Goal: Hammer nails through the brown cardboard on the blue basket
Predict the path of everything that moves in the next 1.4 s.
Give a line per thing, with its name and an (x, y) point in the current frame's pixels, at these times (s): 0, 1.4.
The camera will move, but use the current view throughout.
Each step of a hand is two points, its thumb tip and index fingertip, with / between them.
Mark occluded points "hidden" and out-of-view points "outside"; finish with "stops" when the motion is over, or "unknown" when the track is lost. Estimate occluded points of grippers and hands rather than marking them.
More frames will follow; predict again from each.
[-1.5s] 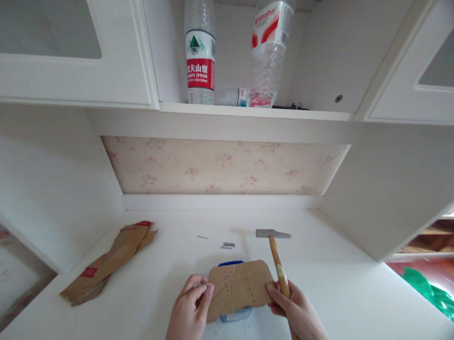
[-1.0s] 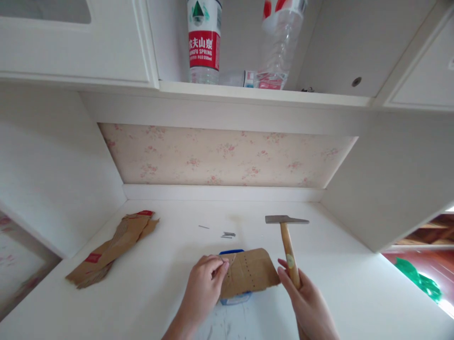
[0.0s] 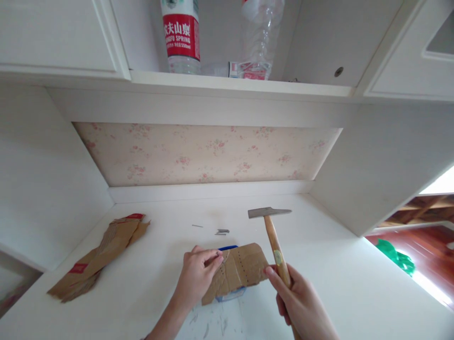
hammer with wooden handle: (277, 253) (268, 257)
right hand: (266, 265)/(267, 280) (261, 273)/(264, 289)

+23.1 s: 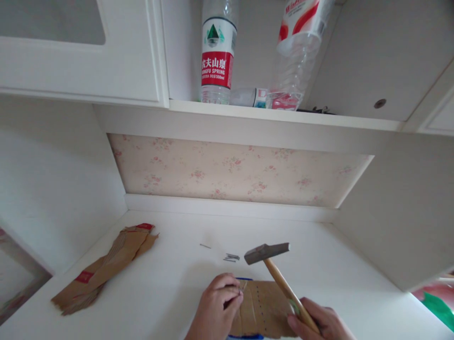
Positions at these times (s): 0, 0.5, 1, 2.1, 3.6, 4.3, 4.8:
hammer with wooden handle: hidden hidden (335, 327) (302, 318) (306, 331) stops
perforated brown cardboard piece: (260, 308) (260, 308) (260, 308) (255, 327) (222, 288) (229, 288) (229, 286)
blue plastic basket: (248, 336) (248, 336) (248, 336) (248, 336) (240, 316) (237, 328) (235, 329)
small metal nail: (245, 286) (205, 275) (204, 297) hidden hidden hidden hidden
left hand: (240, 294)/(248, 302) (213, 280)/(216, 276) (209, 318)/(217, 301) outside/(242, 309) (209, 318)/(213, 285) (215, 315)/(216, 282) (213, 311)/(214, 280)

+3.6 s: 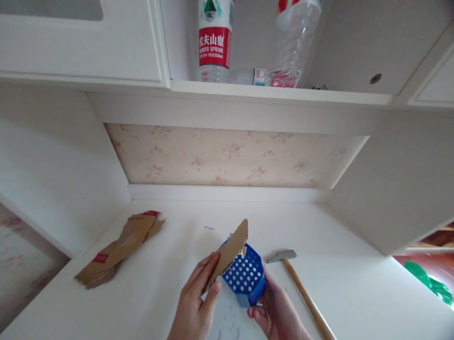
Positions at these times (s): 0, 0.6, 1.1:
blue plastic basket: (245, 277) (242, 287) (240, 288)
right hand: (257, 265)/(243, 274) (249, 271)/(235, 280) (247, 272)/(229, 283)

